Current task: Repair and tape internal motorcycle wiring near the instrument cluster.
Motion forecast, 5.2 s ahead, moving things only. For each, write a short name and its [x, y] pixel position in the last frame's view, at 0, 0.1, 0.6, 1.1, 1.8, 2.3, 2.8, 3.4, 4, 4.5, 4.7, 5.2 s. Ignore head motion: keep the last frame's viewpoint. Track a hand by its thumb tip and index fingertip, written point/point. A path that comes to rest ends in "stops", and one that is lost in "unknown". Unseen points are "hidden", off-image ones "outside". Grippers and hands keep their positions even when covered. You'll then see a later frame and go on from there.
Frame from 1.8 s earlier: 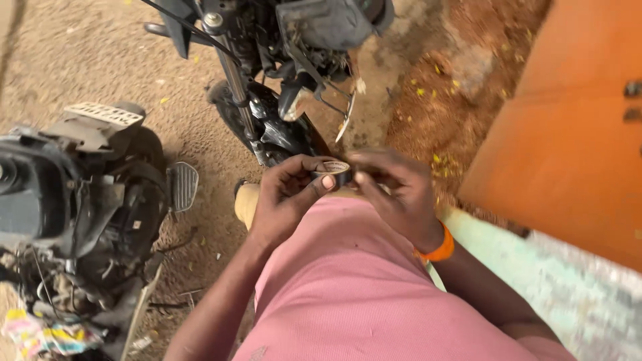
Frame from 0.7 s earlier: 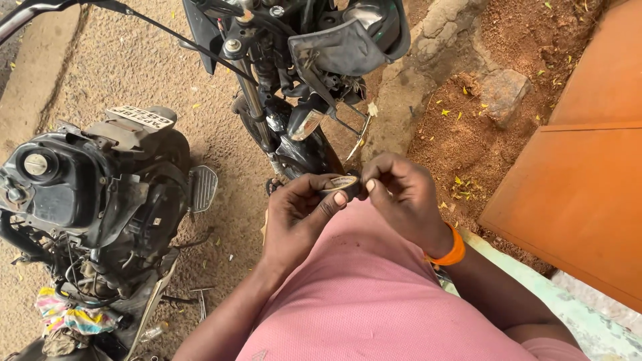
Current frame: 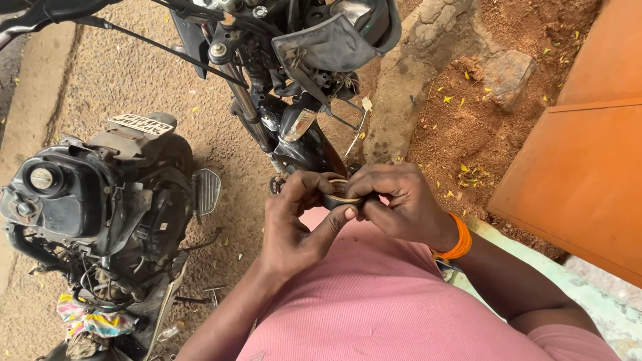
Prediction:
black electrical tape roll: [341, 195] [340, 194] [340, 192] [341, 195] [334, 191] [337, 193] [335, 193] [338, 202] [340, 212] [335, 217] [338, 216] [331, 218]
left hand: [352, 210]/[331, 190] [350, 208]/[330, 189] [348, 205]/[331, 184] [351, 209]/[332, 187] [337, 198]/[325, 180] [343, 198]/[332, 182] [340, 191]/[337, 183] [343, 201]/[340, 194] [331, 189]/[344, 203] [326, 190]/[338, 209] [327, 190]/[341, 203] [319, 194]/[337, 206]
right hand: [365, 199]/[352, 198] [369, 198]/[350, 200] [367, 193]/[350, 195] [367, 198]/[351, 200] [362, 204]/[342, 194] [363, 201]/[344, 195] [361, 199]/[343, 196] [359, 211]/[343, 210] [335, 249]/[338, 214] [337, 249]/[342, 237] [337, 248]/[349, 234] [334, 246]/[342, 227]

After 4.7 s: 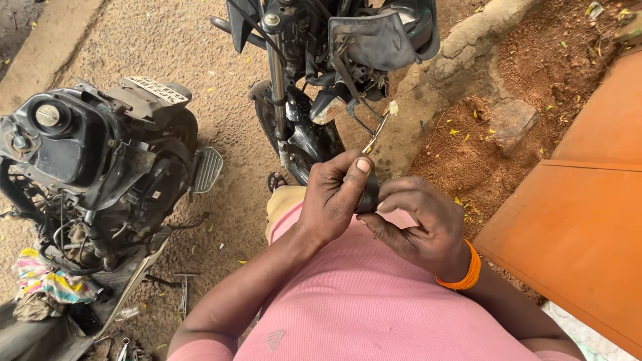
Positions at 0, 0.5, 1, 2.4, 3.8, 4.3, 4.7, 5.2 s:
black electrical tape roll: [368, 191] [365, 189] [363, 186] [361, 199] [352, 194] [354, 187] [350, 189] [356, 191]
left hand: [363, 163]/[370, 181] [358, 162]/[369, 180] [353, 158]/[366, 171] [351, 175]/[361, 182] [339, 173]/[350, 178] [349, 194]/[350, 174] [358, 200]/[354, 181] [343, 193]/[351, 185]
right hand: [362, 221]/[380, 206] [361, 217]/[378, 195] [360, 214]/[378, 194] [356, 224]/[370, 209] [353, 217]/[371, 214] [376, 198]/[376, 184] [376, 197]/[380, 194] [386, 196]/[380, 196]

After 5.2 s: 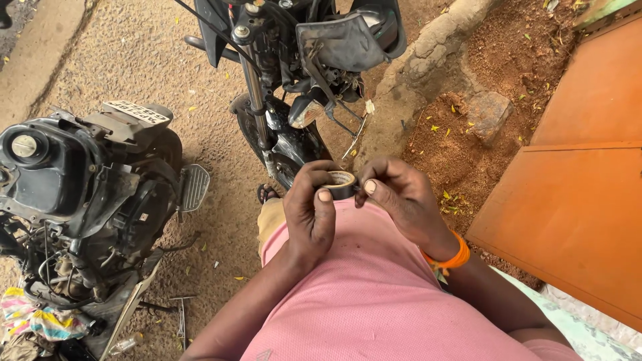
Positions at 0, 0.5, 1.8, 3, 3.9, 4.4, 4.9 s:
black electrical tape roll: [339, 185] [334, 179] [348, 190] [350, 190] [346, 178] [351, 181] [347, 171]
left hand: [326, 188]/[333, 179] [338, 192]/[335, 180] [336, 187]/[346, 181] [342, 180]/[348, 182] [334, 173]/[338, 168] [342, 166]/[338, 166] [333, 152]/[345, 166]
right hand: [368, 187]/[363, 188] [359, 190]/[358, 172] [361, 198]/[350, 175] [366, 196]/[353, 190] [373, 191]/[377, 181] [357, 192]/[361, 182] [365, 186]/[372, 166]

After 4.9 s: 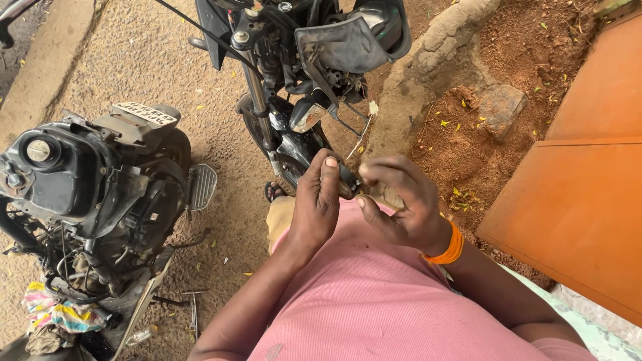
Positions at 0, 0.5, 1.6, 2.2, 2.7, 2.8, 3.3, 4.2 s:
black electrical tape roll: [346, 179] [346, 172] [326, 174] [324, 154] [377, 104] [388, 82] [399, 70] [334, 88]
strip of black tape: hidden hidden hidden [359, 149] [427, 118] [445, 99] [442, 88] [379, 109]
left hand: [331, 161]/[344, 174] [331, 147]/[342, 172] [323, 189]/[320, 179] [309, 159]/[316, 165] [393, 98]/[385, 82] [425, 73]/[404, 53] [454, 53]/[439, 22] [363, 104]/[358, 77]
right hand: [363, 196]/[369, 176] [353, 190]/[355, 181] [347, 186]/[348, 183] [391, 149]/[387, 148] [449, 123]/[446, 128] [463, 117]/[459, 124] [438, 83]/[424, 90] [393, 129]/[384, 123]

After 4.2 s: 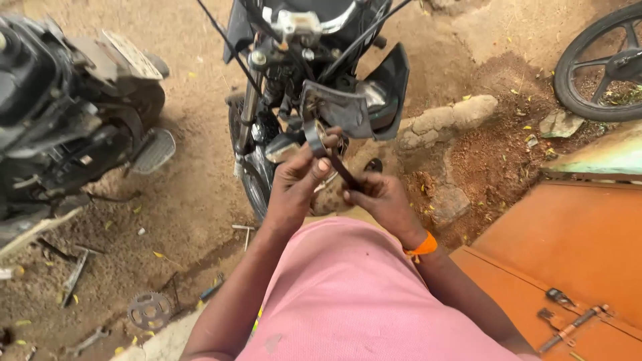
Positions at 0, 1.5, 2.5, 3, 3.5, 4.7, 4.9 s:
strip of black tape: [345, 173] hidden hidden hidden [358, 185] [336, 163] [336, 163]
wire bundle with white connector: [344, 167] [344, 167] [344, 167] [344, 167] [344, 167] [337, 154] [337, 156]
left hand: [332, 167]/[338, 143] [310, 136]/[317, 142] [351, 33]/[352, 31] [356, 180]/[361, 181] [353, 184]/[355, 186] [332, 163]/[332, 157] [330, 158]/[336, 160]
right hand: [350, 192]/[345, 184] [361, 177]/[363, 172] [421, 166]/[425, 145] [360, 203]/[363, 167] [364, 185]/[359, 182] [341, 160]/[337, 161] [339, 161]/[334, 162]

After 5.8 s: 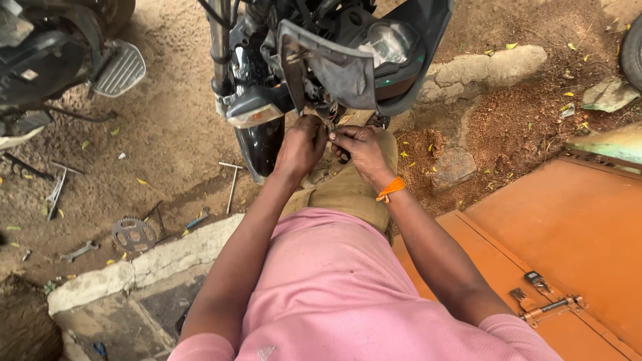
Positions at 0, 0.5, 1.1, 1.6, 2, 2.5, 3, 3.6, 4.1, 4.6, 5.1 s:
right hand: [333, 135]/[329, 139] [342, 125]/[334, 129] [335, 142]/[332, 120] [336, 129]/[329, 116] [338, 130]/[334, 125] [345, 142]/[347, 121] [337, 136]/[336, 141] [336, 136]/[337, 134] [341, 129]/[336, 132] [338, 138]/[332, 116] [333, 134]/[330, 117]

